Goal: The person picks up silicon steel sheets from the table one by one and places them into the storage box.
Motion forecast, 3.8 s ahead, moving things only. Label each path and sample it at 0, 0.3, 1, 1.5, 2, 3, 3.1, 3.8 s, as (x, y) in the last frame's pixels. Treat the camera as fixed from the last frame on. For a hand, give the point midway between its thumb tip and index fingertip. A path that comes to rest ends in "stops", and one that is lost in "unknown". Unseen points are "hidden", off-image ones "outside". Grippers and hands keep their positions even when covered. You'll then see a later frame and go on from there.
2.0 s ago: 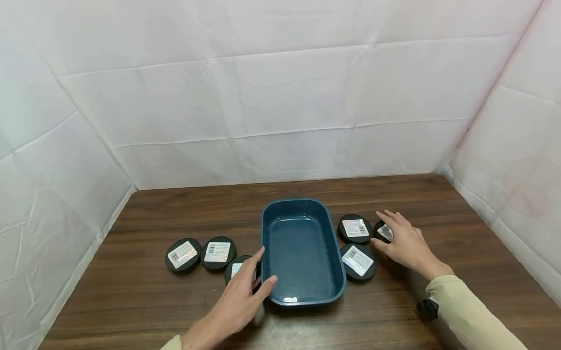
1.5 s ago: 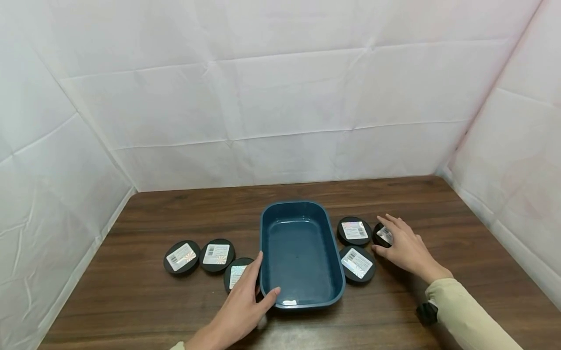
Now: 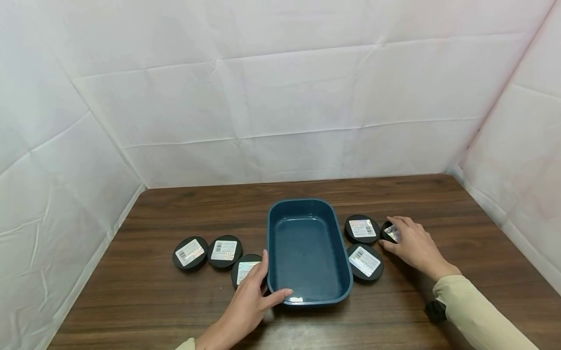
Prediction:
black round disc with white label: (394, 233) (395, 234) (395, 235) (394, 233) (391, 233) (371, 235) (368, 235) (352, 236)
right hand: (382, 227) (383, 228) (382, 230) (380, 228) (377, 228) (357, 230) (356, 231) (340, 230)

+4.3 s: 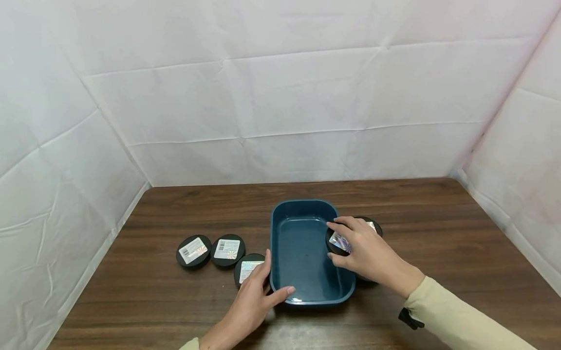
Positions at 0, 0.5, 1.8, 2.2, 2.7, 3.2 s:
black round disc with white label: (342, 241) (333, 239) (317, 234) (312, 233) (310, 230) (308, 228)
right hand: (329, 236) (320, 235) (307, 234) (302, 233) (300, 229) (299, 227)

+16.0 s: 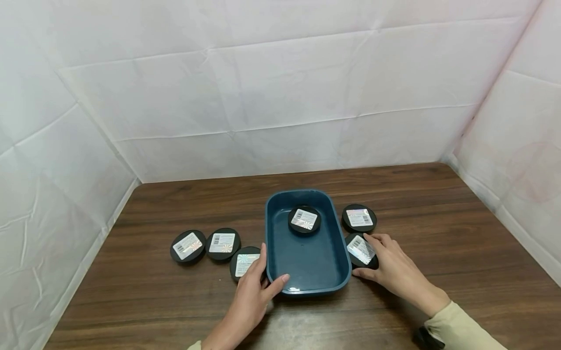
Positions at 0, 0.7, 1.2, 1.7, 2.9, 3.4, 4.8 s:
black round disc with white label: (362, 250) (361, 249) (364, 247) (366, 244) (370, 239) (369, 239) (339, 242)
right hand: (358, 249) (358, 247) (361, 244) (363, 241) (368, 237) (366, 237) (338, 241)

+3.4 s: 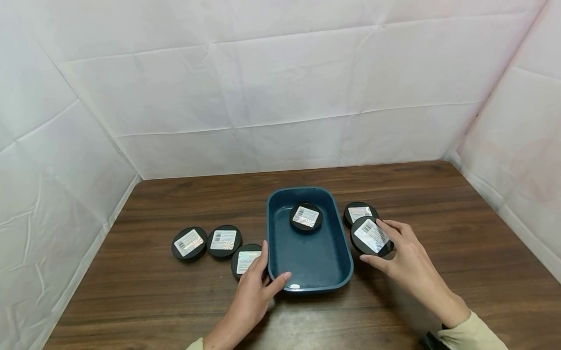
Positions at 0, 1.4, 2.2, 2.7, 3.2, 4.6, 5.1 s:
black round disc with white label: (372, 237) (341, 240) (319, 238) (310, 241) (308, 244) (306, 250) (307, 252)
right hand: (368, 235) (340, 239) (319, 236) (311, 239) (309, 242) (306, 248) (306, 251)

